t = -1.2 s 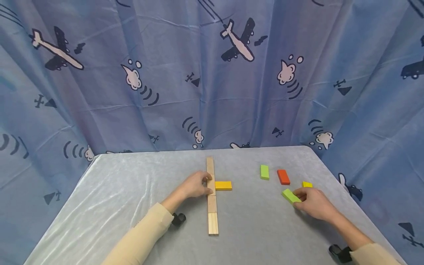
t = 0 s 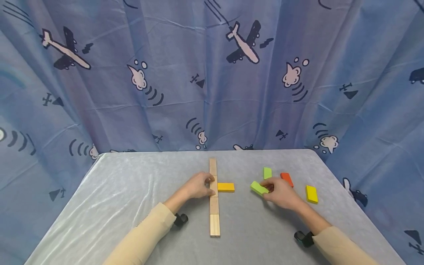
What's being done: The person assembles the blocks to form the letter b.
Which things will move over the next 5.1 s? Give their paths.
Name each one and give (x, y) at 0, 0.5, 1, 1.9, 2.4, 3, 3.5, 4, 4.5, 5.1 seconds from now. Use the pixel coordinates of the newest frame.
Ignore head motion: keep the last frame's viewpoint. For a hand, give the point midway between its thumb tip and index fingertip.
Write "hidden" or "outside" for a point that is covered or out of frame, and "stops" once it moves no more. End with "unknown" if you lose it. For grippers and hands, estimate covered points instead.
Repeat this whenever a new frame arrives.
light green block: (259, 189) (247, 188) (243, 189) stops
yellow block: (312, 194) (312, 194) (312, 194) (312, 194) (312, 194) (312, 194) (312, 194) (310, 193) (309, 193) (294, 195)
right hand: (268, 189) (257, 187) (252, 189) (256, 189) (271, 187) (294, 186) (310, 186) (315, 191) (314, 192) (299, 194)

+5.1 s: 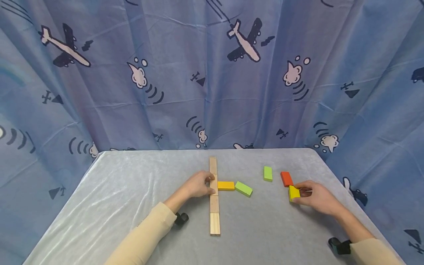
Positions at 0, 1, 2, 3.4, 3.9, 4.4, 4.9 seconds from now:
yellow block: (294, 194) (269, 196) (256, 203) stops
right hand: (299, 193) (274, 195) (261, 203) (273, 181) (276, 172) (274, 172) (273, 174)

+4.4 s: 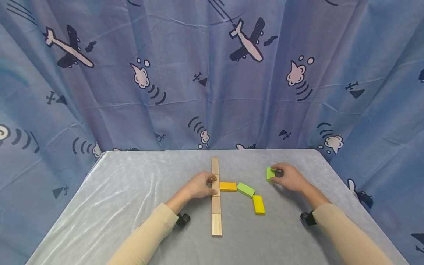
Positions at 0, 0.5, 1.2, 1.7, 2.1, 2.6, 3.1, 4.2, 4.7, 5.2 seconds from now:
light green block: (270, 174) (270, 176) (270, 185) (266, 191) (264, 200) (259, 218) (259, 226) (254, 224) stops
right hand: (276, 173) (276, 175) (275, 186) (272, 192) (268, 202) (263, 218) (263, 228) (261, 226) (267, 214) (280, 190)

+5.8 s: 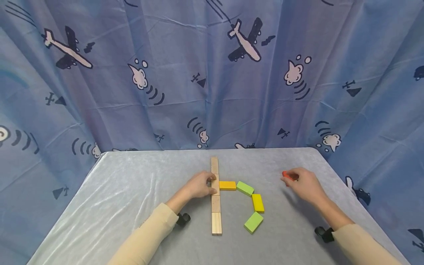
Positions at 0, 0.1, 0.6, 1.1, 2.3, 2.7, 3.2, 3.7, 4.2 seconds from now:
red block: (288, 176) (288, 176) (288, 177) (286, 177) (256, 189) (250, 197) (241, 209) (234, 221) (232, 227)
left hand: (223, 185) (223, 185) (224, 185) (224, 185) (223, 187) (225, 194) (226, 204) stops
right hand: (290, 176) (291, 176) (295, 178) (293, 179) (263, 189) (257, 198) (248, 210) (241, 223) (239, 229)

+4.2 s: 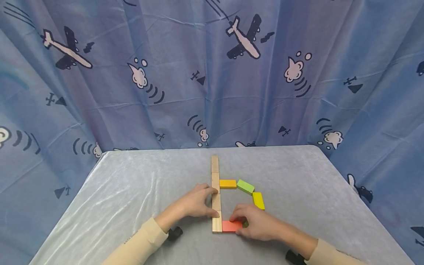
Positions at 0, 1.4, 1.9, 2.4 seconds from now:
right hand: (238, 227) (261, 224) (258, 224) (258, 223)

